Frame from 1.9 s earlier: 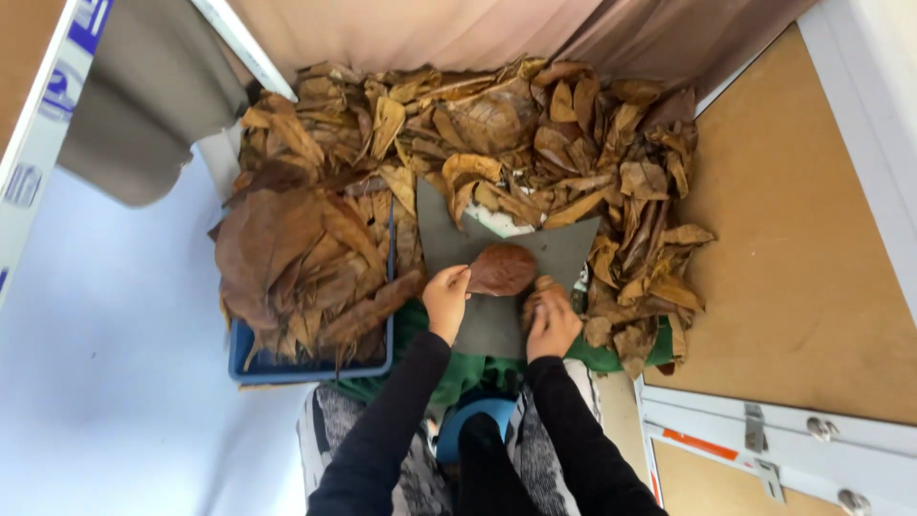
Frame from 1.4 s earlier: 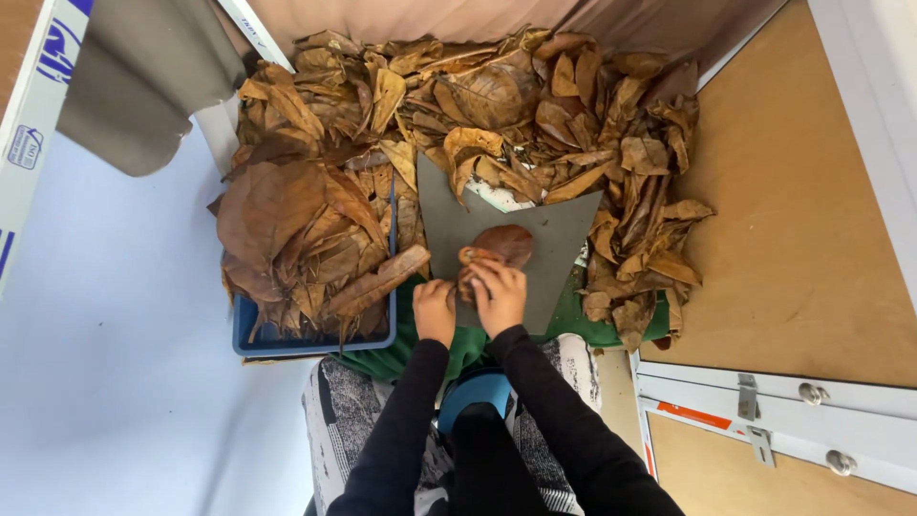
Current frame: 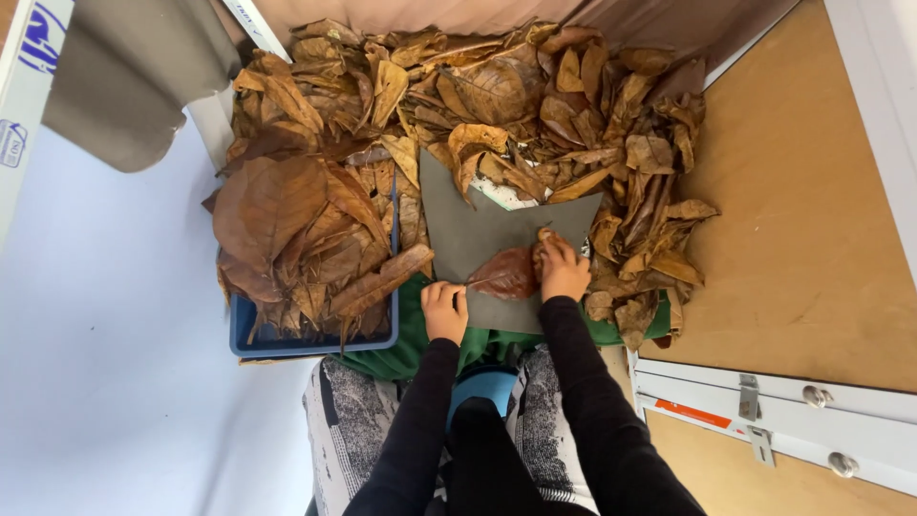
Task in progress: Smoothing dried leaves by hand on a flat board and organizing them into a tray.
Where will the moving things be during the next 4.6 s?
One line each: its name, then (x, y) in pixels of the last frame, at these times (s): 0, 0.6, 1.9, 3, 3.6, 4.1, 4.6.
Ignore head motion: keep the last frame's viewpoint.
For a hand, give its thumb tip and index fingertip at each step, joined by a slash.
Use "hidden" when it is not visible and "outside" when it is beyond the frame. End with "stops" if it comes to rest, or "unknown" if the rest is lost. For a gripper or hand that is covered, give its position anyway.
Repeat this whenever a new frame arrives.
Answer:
crumpled brown wiping wad: (547, 251) (476, 266) (543, 256) (498, 248) (570, 265) (552, 265) (453, 272)
flat oval leaf with tan underside: (506, 274) (511, 257) (504, 263) (503, 255) (508, 262) (488, 228) (488, 250)
left hand: (462, 290)/(461, 292) (458, 287)/(457, 290) (464, 287)/(462, 290) (461, 287)/(460, 290) (460, 284)/(457, 286) (456, 264)/(454, 272) (448, 292)/(447, 295)
right hand: (544, 253)/(547, 241) (473, 275)/(467, 263) (540, 255)/(547, 249) (498, 256)/(498, 244) (571, 264)/(576, 256) (555, 262)/(559, 250) (455, 280)/(452, 270)

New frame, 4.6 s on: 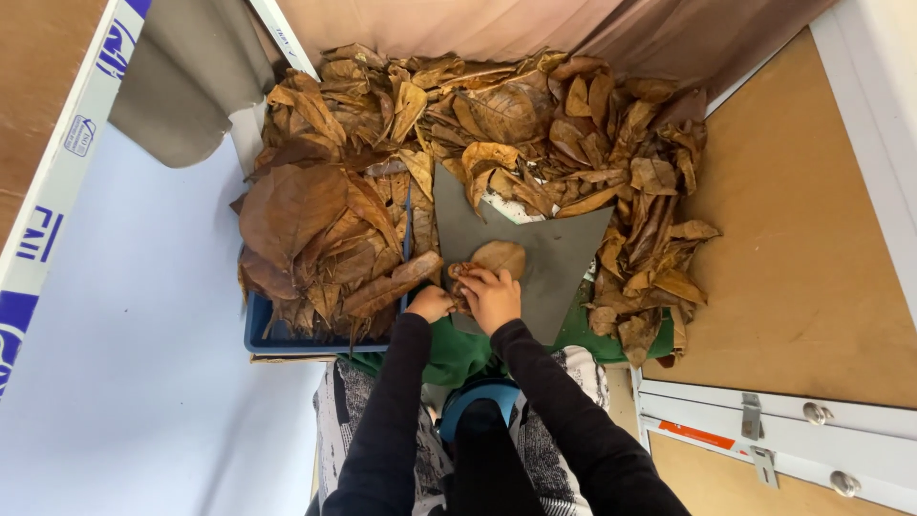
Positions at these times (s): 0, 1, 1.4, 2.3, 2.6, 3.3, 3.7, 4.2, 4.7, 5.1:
crumpled brown wiping wad: (461, 280) (487, 269) (506, 262) (518, 257) (545, 256) (522, 254) (534, 243) (528, 253) (506, 260) (524, 263)
left hand: (455, 301)/(454, 304) (475, 295)/(472, 293) (478, 313)/(469, 308) (477, 294)/(476, 286) stops
right hand: (463, 288)/(460, 278) (485, 276)/(484, 265) (502, 266)/(503, 256) (511, 262)/(513, 250) (539, 257)/(546, 251) (519, 255)/(521, 245) (527, 250)/(531, 240) (525, 254)/(529, 245) (499, 269)/(500, 257) (520, 266)/(524, 253)

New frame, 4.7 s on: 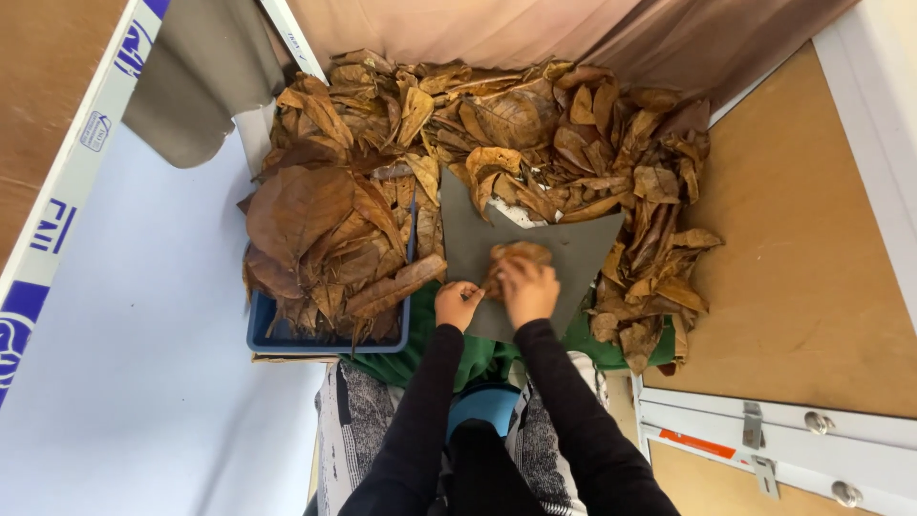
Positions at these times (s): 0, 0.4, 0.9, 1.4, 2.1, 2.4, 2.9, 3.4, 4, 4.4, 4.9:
crumpled brown wiping wad: (509, 264) (526, 267) (499, 262) (549, 272) (547, 277) (549, 276) (554, 274) (554, 277) (551, 278) (551, 278) (580, 283)
flat oval leaf with tan underside: (506, 272) (505, 272) (506, 269) (512, 269) (311, 203) (312, 213) stops
curled reddish-brown tapered leaf: (572, 148) (572, 148) (572, 148) (572, 148) (572, 148) (572, 148) (580, 136) (588, 129) (476, 142) (448, 112) (532, 253)
left hand: (483, 294)/(477, 291) (484, 293)/(477, 291) (484, 292)/(478, 291) (484, 289)/(477, 289) (283, 246)/(282, 255) (284, 245)/(266, 248) (555, 175)/(553, 163) (565, 126)/(560, 121) (452, 146)/(459, 129) (419, 122)/(424, 90) (513, 238)/(528, 237)
right hand: (501, 273)/(502, 261) (522, 270)/(526, 257) (494, 269)/(494, 260) (550, 269)/(553, 259) (542, 278)/(546, 265) (542, 278)/(548, 266) (547, 279)/(552, 265) (546, 283)/(552, 269) (545, 282)/(551, 268) (545, 281)/(552, 268) (585, 280)/(593, 269)

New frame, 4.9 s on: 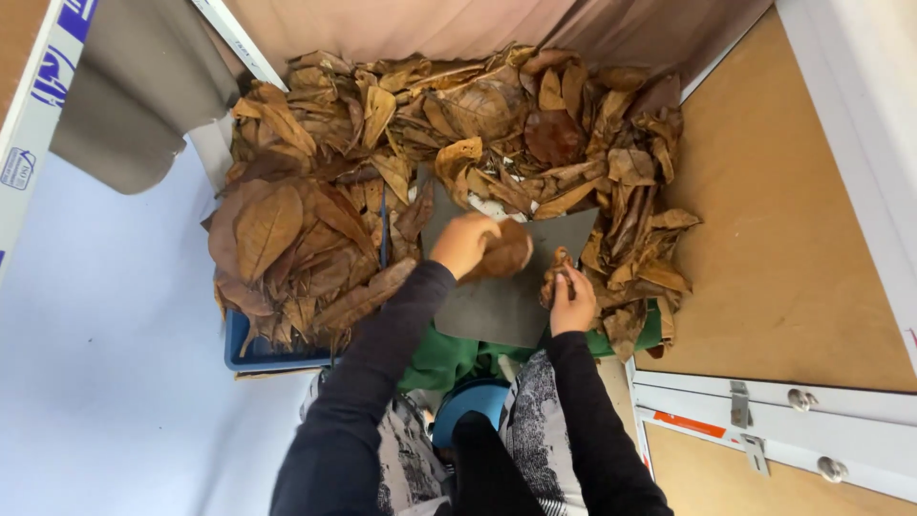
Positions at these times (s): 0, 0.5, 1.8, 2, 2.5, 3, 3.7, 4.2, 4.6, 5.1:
crumpled brown wiping wad: (556, 277) (544, 276) (512, 269) (477, 300) (539, 277) (520, 273) (570, 260) (496, 282) (501, 253) (487, 292)
curled reddish-brown tapered leaf: (503, 251) (521, 289) (494, 284) (515, 277) (509, 279) (499, 280) (513, 278) (505, 257) (482, 256) (503, 257)
left hand: (484, 236)/(499, 234) (497, 316)/(485, 299) (464, 308)/(467, 307) (463, 312)/(464, 306) (464, 307)/(468, 307) (463, 309)/(468, 306) (464, 308)/(468, 304) (464, 308)/(467, 306) (464, 308)/(466, 305) (461, 308)/(470, 297)
right hand: (561, 274)/(568, 262) (540, 282)/(545, 270) (513, 277)/(511, 262) (474, 307)/(471, 294) (533, 274)/(535, 266) (515, 273)/(514, 265) (579, 242)/(588, 241) (492, 288)/(488, 280) (500, 253)/(501, 246) (489, 292)/(484, 280)

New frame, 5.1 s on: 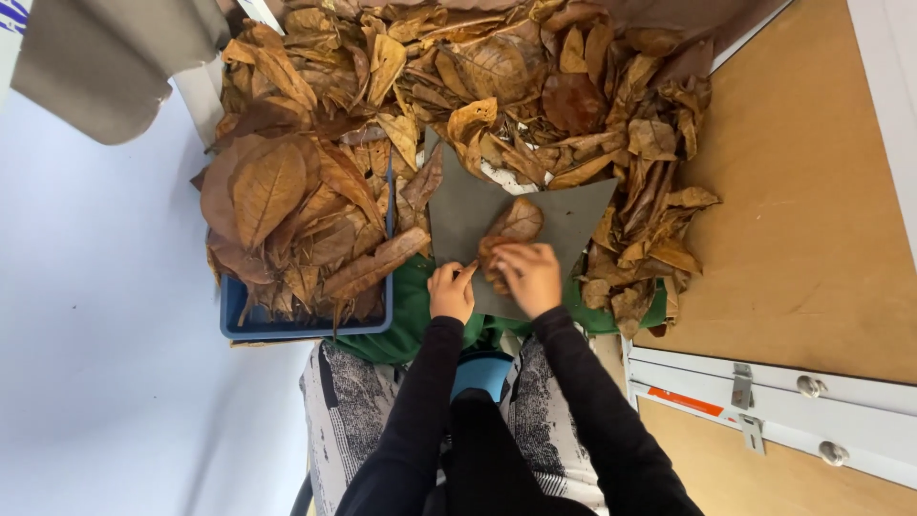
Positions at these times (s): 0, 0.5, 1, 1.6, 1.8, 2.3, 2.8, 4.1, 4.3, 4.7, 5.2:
crumpled brown wiping wad: (497, 262) (525, 225) (474, 248) (538, 218) (514, 221) (525, 219) (502, 229) (507, 269) (475, 264) (535, 227) (479, 260)
curled reddish-brown tapered leaf: (513, 226) (501, 236) (517, 222) (509, 233) (501, 240) (504, 238) (513, 224) (515, 236) (514, 238) (507, 245) (515, 235)
right hand: (499, 262)/(494, 250) (524, 221)/(526, 213) (473, 248)/(469, 238) (540, 205)/(544, 200) (517, 221)/(516, 209) (527, 216)/(527, 205) (500, 231)/(499, 220) (510, 264)/(511, 251) (471, 265)/(468, 252) (536, 225)/(538, 215) (477, 262)/(473, 250)

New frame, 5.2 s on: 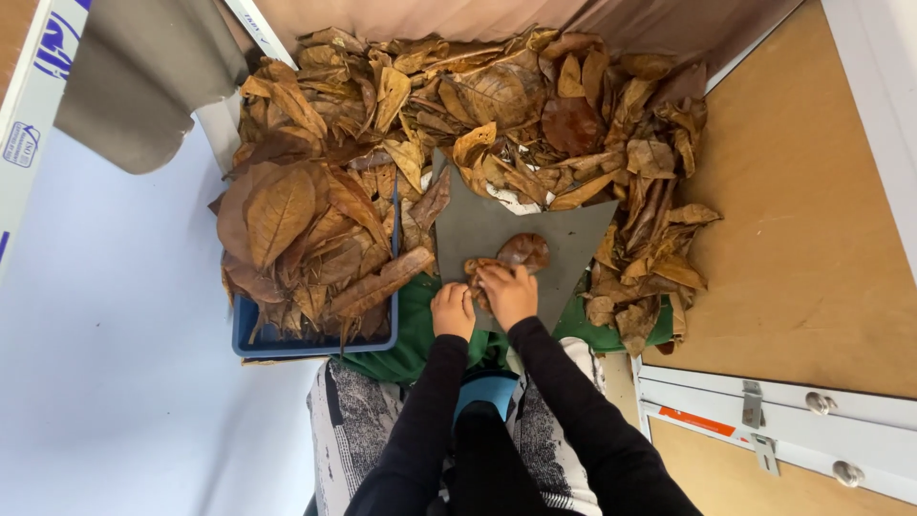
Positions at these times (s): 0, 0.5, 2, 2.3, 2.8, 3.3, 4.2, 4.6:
crumpled brown wiping wad: (484, 278) (534, 243) (531, 243) (554, 236) (509, 251) (528, 237) (541, 270) (543, 270)
curled reddish-brown tapered leaf: (520, 254) (509, 262) (505, 261) (512, 259) (495, 270) (504, 261) (393, 183) (281, 211)
left hand: (470, 291)/(468, 289) (470, 290)/(468, 290) (470, 288)/(468, 289) (471, 288)/(469, 289) (469, 289)/(467, 290) (470, 286)/(468, 287) (353, 248)/(347, 247) (252, 266)/(250, 266)
right hand: (483, 280)/(478, 269) (536, 244)/(538, 234) (531, 244)/(529, 233) (557, 234)/(558, 221) (510, 249)/(505, 239) (529, 244)/(526, 230) (542, 274)/(542, 258) (542, 272)/(543, 257)

